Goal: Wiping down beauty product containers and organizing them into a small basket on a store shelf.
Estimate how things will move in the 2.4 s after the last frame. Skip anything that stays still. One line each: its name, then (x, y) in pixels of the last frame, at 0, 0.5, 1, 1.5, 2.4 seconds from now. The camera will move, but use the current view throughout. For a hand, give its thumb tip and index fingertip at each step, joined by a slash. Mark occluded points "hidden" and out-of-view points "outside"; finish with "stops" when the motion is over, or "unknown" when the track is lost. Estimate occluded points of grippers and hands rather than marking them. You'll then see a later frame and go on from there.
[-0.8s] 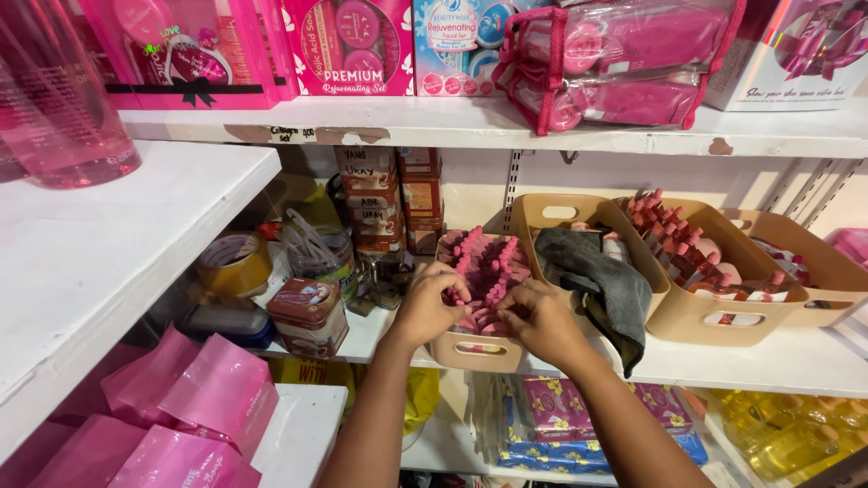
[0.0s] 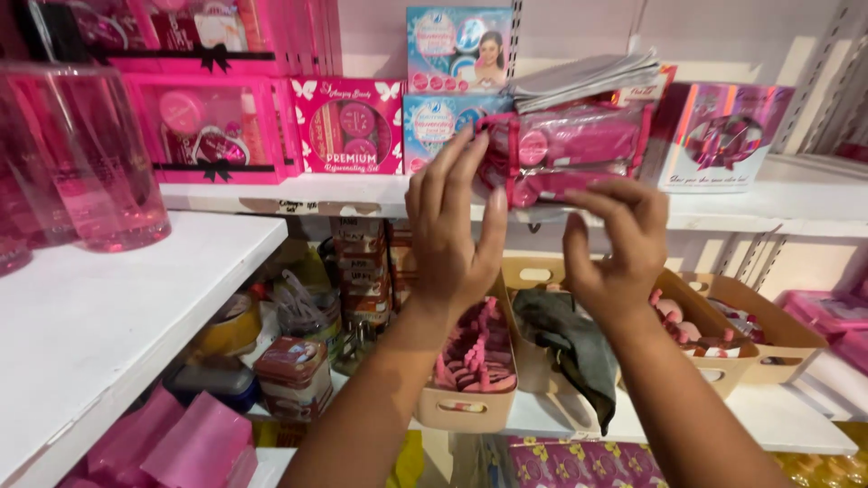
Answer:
stack of flat silver-white packets: (583, 80) (583, 53) (573, 47) (552, 57) (550, 46)
left hand: (499, 192)/(480, 137) (545, 69)/(519, 0) (511, 53)/(527, 43) (482, 81)/(503, 53) (480, 74)/(458, 65)
right hand: (577, 215)/(576, 196) (609, 70)/(618, 40) (620, 50)/(618, 41) (582, 88)/(562, 38) (579, 45)/(560, 30)

